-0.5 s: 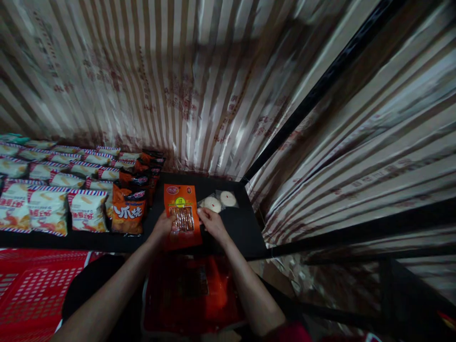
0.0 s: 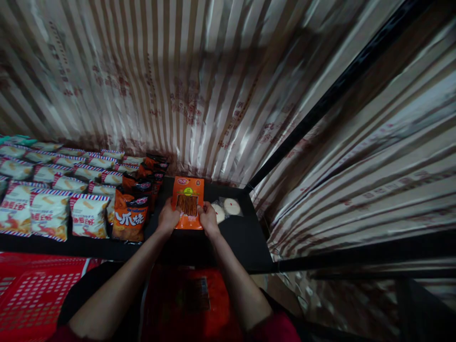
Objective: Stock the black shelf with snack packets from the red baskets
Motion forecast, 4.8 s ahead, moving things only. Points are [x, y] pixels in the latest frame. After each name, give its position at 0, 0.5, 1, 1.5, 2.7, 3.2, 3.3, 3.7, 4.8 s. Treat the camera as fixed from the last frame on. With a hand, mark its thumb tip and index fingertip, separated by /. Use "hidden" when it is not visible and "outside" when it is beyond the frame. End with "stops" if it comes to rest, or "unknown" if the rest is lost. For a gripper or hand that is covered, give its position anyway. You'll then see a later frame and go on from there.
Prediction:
orange flat snack packet: [188, 202] [183, 187] [182, 185] [180, 184] [172, 186] [172, 186] [172, 186] [172, 186] hidden
left hand: [178, 206]/[175, 198] [174, 195]/[173, 189] [178, 199]/[178, 191] [176, 200]/[179, 193] [155, 239]/[164, 234] outside outside unknown
right hand: [198, 206]/[198, 206] [193, 192]/[191, 191] [191, 192]/[192, 187] [187, 193]/[187, 188] [161, 233]/[171, 221] outside/[26, 336] outside unknown

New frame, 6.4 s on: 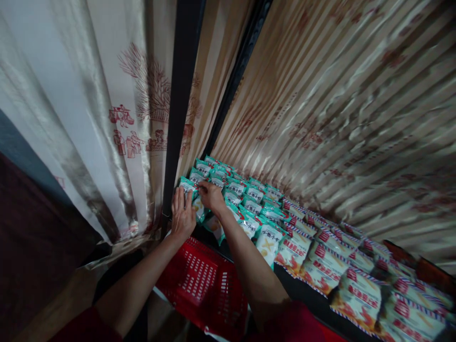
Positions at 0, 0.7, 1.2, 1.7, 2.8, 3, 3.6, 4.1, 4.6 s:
left hand: [192, 208]/[192, 192] [202, 191]/[202, 181] [198, 174]/[200, 171] [202, 170]/[205, 168] [208, 166]/[209, 166] [207, 166]/[209, 166] [208, 165]/[209, 166] [208, 166]/[209, 166] [218, 171]/[219, 168]
right hand: [201, 189]/[196, 185] [208, 176]/[205, 177] [204, 176]/[201, 172] [217, 168]/[216, 165] [221, 162]/[219, 160] [221, 162]/[218, 162] [219, 160]/[215, 160] [217, 159]/[215, 159] [227, 168]/[224, 167]

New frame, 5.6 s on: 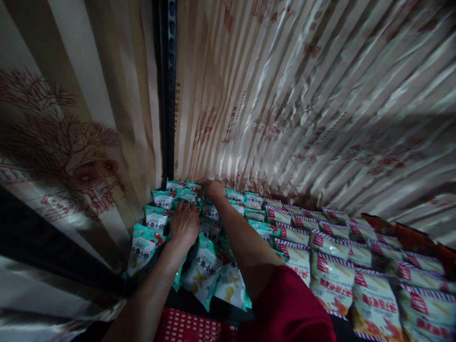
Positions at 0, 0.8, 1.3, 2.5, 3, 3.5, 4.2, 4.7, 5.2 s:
teal and white snack bag: [202, 272] [202, 272] [202, 272] [202, 272] [204, 269] [201, 267] [195, 268] [198, 263] [199, 261]
left hand: [196, 213]/[196, 211] [190, 215]/[196, 210] [184, 257]/[193, 242] [178, 262]/[180, 244] [175, 265]/[181, 243] [174, 265]/[179, 242] [204, 287]/[196, 258] [204, 283]/[198, 256] [204, 282]/[199, 256]

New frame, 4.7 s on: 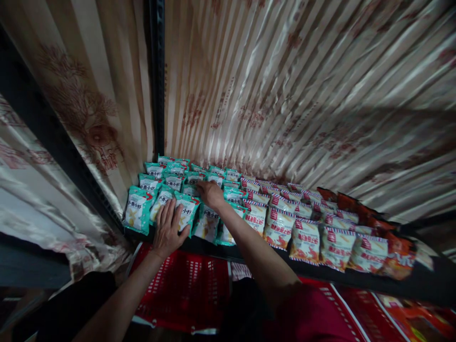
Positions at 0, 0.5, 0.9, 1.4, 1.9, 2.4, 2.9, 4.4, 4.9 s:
left hand: [187, 225]/[182, 205] [187, 224]/[183, 205] [187, 224]/[183, 204] [187, 223]/[184, 204] [187, 222]/[184, 204] [187, 221]/[184, 203] [187, 220]/[184, 202] [198, 234]/[205, 219] [205, 234]/[210, 220]
right hand: [199, 188]/[196, 187] [195, 187]/[193, 187] [195, 185]/[192, 184] [198, 173]/[195, 174] [196, 169]/[194, 168] [204, 166]/[201, 166] [200, 165]/[199, 165] [216, 231]/[215, 217] [219, 229]/[215, 218]

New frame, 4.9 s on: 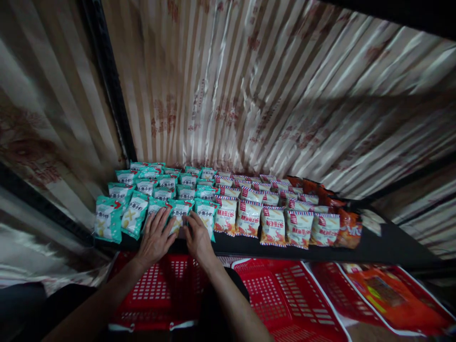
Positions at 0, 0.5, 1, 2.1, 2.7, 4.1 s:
left hand: [175, 233]/[178, 218] [176, 236]/[179, 219] [172, 243]/[184, 230] [180, 203]/[187, 202] [178, 191]/[186, 189] [181, 189]/[184, 190]
right hand: [187, 226]/[184, 216] [206, 226]/[202, 218] [209, 236]/[214, 223] [212, 213]/[207, 203] [194, 191]/[195, 192] [194, 174]/[196, 179]

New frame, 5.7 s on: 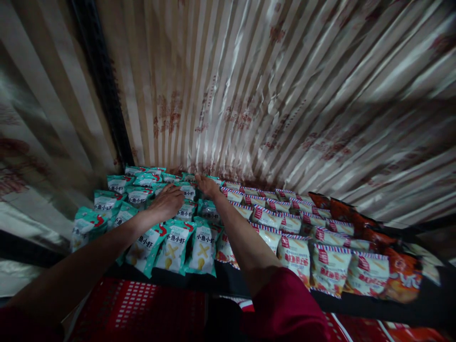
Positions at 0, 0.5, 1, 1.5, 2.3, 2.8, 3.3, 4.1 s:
left hand: [183, 201]/[184, 204] [185, 201]/[185, 204] [196, 199]/[199, 201] unknown
right hand: [195, 178]/[196, 180] [195, 177]/[195, 184] [221, 185]/[217, 184] [222, 188]/[217, 188] [213, 194]/[211, 192] [216, 181]/[220, 183] [211, 183]/[211, 184] [213, 186]/[214, 184]

